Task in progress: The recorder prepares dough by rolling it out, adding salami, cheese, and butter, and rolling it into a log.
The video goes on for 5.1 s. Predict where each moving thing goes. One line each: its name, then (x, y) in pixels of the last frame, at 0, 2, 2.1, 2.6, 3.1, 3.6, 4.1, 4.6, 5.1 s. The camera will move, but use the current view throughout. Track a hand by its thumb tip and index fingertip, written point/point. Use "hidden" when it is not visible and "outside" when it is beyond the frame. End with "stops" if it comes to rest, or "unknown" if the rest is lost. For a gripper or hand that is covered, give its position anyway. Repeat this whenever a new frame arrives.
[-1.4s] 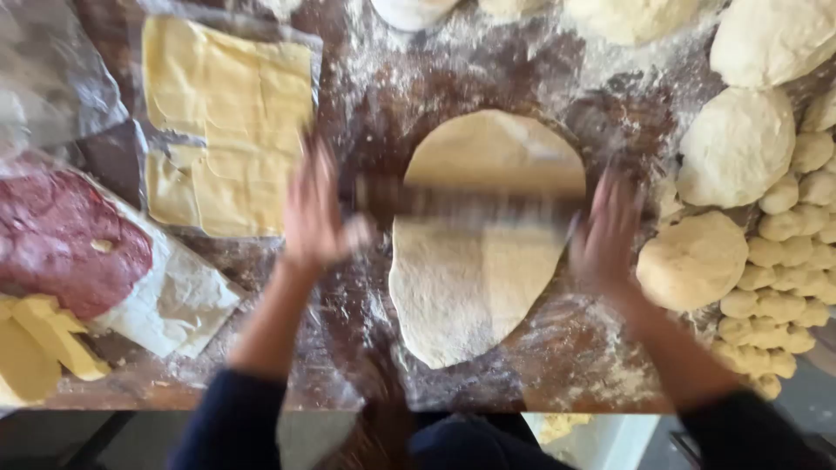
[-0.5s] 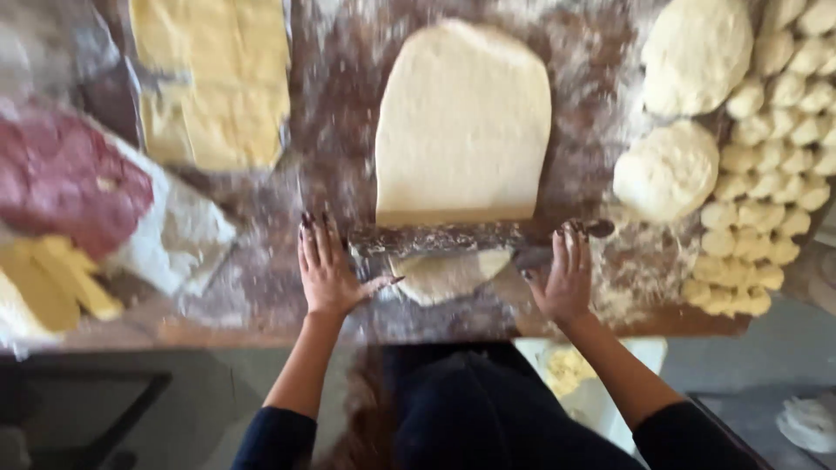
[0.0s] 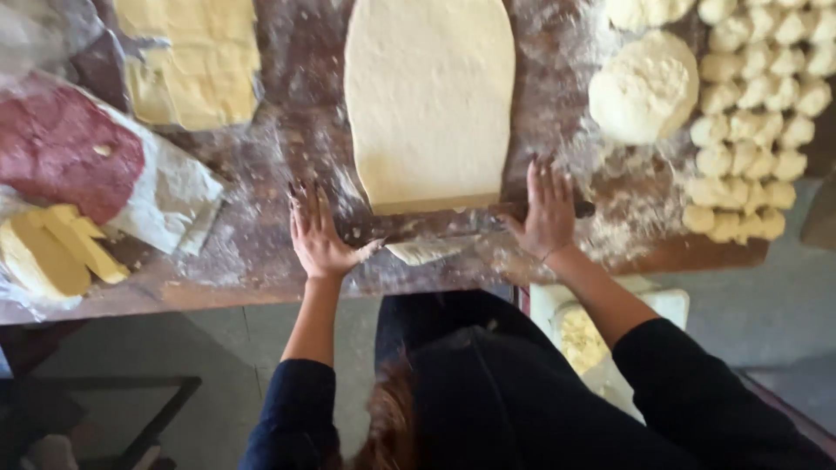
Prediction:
wooden rolling pin: (438, 225) (526, 228) (526, 228) (557, 183) (416, 226) (386, 150) outside outside (359, 32)
flat oval sheet of dough: (428, 115) (479, 120) (432, 131) (390, 93) stops
left hand: (377, 233)/(313, 183) (407, 51)/(420, 46) (357, 72)/(365, 74) (267, 113)/(280, 89) (352, 242)/(324, 210) (354, 181)/(291, 125) outside outside (281, 30)/(261, 2)
right hand: (501, 213)/(537, 162) (438, 241)/(445, 231) (393, 245)/(395, 232) (527, 260)/(581, 254) (489, 245)/(506, 213) (474, 155)/(525, 99) outside outside (518, 33)/outside

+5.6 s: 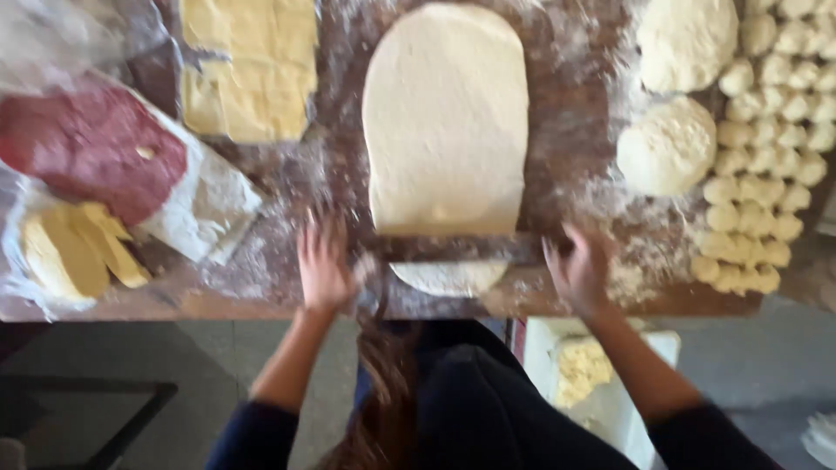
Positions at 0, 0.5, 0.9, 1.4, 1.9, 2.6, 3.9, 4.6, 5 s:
wooden rolling pin: (451, 248) (449, 247) (589, 157) (601, 144) (613, 129) stops
small stack of salami slices: hidden hidden hidden hidden hidden (77, 105) (57, 115) (65, 212) (88, 191)
left hand: (373, 257)/(337, 215) (371, 282)/(316, 251) (294, 313)/(261, 311) (163, 222)/(134, 216) (114, 169)/(111, 157) (43, 110)/outside (51, 143)/(22, 77) (71, 225)/(76, 194) (98, 199)/(89, 179)
right hand: (549, 244)/(569, 225) (512, 284)/(521, 253) (569, 241)/(602, 225) (377, 178)/(380, 152) (188, 133)/(206, 121) (123, 92)/(121, 51) (86, 138)/(75, 119) (89, 90)/(77, 68) (80, 71)/(74, 61)

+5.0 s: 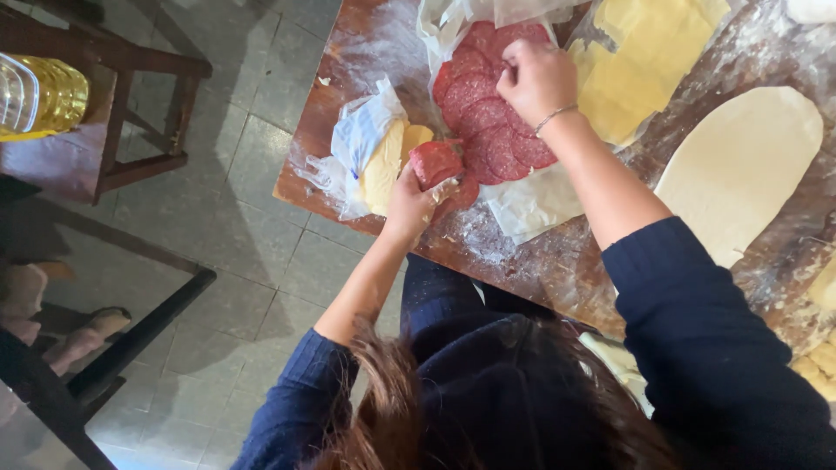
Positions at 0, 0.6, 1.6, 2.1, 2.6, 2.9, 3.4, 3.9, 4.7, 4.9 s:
round salami slice: hidden hidden (514, 86) (509, 86) (512, 90) (512, 148) (733, 145) (694, 126) stops
small stack of salami slices: (441, 170) (463, 148) (460, 182) (457, 180) (460, 177) (470, 177) (573, 213) (760, 241) (685, 265) (694, 266)
left hand: (455, 185)/(442, 157) (475, 161)/(473, 132) (462, 190)/(457, 165) (457, 189)/(451, 166) (459, 184)/(452, 166) (462, 185)/(454, 165) (542, 208)/(538, 195) (708, 230)/(699, 220) (647, 248)/(640, 241) (653, 242)/(648, 238)
right hand: (505, 67)/(508, 58) (556, 124)/(535, 124) (529, 66)/(542, 41) (524, 63)/(538, 40) (537, 68)/(532, 62) (543, 144)/(548, 135) (781, 155)/(789, 148) (730, 189)/(731, 175) (717, 187)/(723, 183) (721, 187)/(731, 182)

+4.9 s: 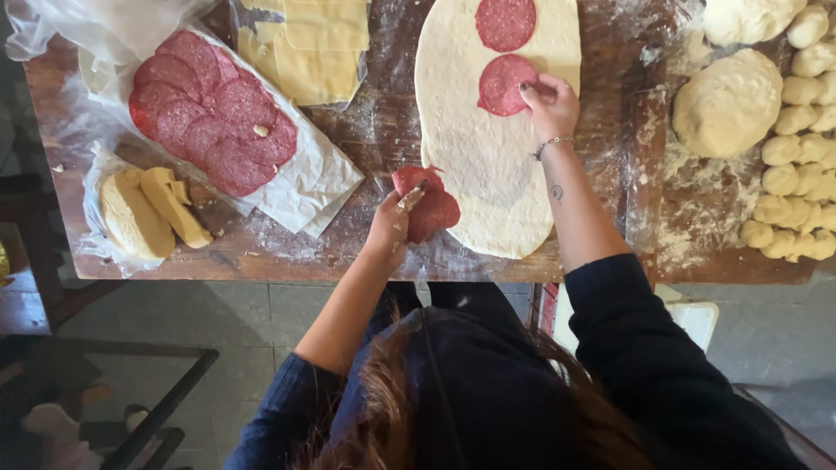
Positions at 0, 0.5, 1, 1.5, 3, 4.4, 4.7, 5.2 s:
round salami slice: hidden (459, 206) (482, 197) (496, 151) stops
small stack of salami slices: (426, 204) (441, 183) (406, 180) (423, 213) (507, 202) stops
long thick slab of cheese: (175, 209) (175, 209) (175, 209) (175, 209) (142, 208) (416, 198) (452, 208) (330, 302)
small bit of cheese: hidden hidden hidden hidden hidden hidden (477, 171) (504, 53)
left hand: (419, 189)/(425, 184) (435, 180)/(442, 173) (396, 175)/(396, 167) (426, 216)/(415, 200) (165, 218)/(136, 234) (404, 183)/(417, 176) (447, 186)/(459, 182) (316, 291)/(317, 284)
right hand: (524, 87)/(538, 76) (462, 202)/(461, 185) (510, 202)/(512, 200) (508, 161)/(515, 147) (351, 213)/(348, 190) (416, 196)/(423, 177) (479, 191)/(483, 187) (481, 65)/(500, 53)

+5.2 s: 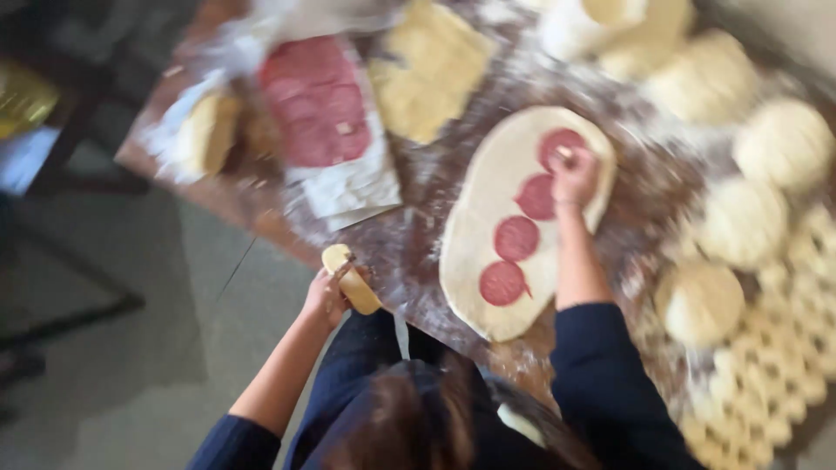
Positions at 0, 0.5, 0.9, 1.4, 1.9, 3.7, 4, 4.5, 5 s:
long thick slab of cheese: (351, 279) (314, 315) (309, 331) (155, 453) (115, 405) hidden (294, 214) (283, 204) (105, 298)
small bit of cheese: (564, 154) (527, 133) (580, 157) (587, 154) stops
left hand: (347, 264)/(347, 259) (311, 295)/(317, 290) (301, 310)/(306, 302) (146, 442)/(158, 425) (97, 406)/(107, 391) unknown
right hand: (553, 152)/(570, 149) (523, 147)/(531, 135) (575, 166)/(578, 147) (370, 203)/(382, 170) (281, 190)/(274, 159) (461, 351)/(465, 349) (470, 344)/(475, 342) (486, 317)/(493, 314) (396, 166)/(400, 156)

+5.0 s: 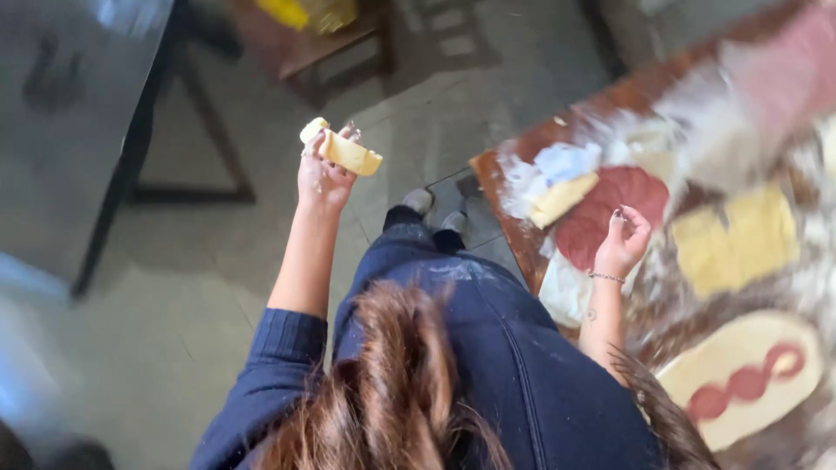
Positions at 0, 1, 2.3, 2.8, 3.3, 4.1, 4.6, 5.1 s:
long thick slab of cheese: (342, 149) (71, 312) (46, 289) hidden hidden (328, 198) (552, 224) (720, 281)
kitchen knife: hidden hidden outside outside (194, 128) (478, 267) (566, 333) (657, 321)
left hand: (319, 142)/(326, 135) (38, 325)/(42, 315) (12, 299)/(16, 289) unknown
right hand: (614, 216)/(624, 210) (185, 167)/(190, 161) outside outside (189, 76)/(181, 82) (470, 235)/(457, 223) (537, 352)/(554, 336) (620, 345)/(645, 347)

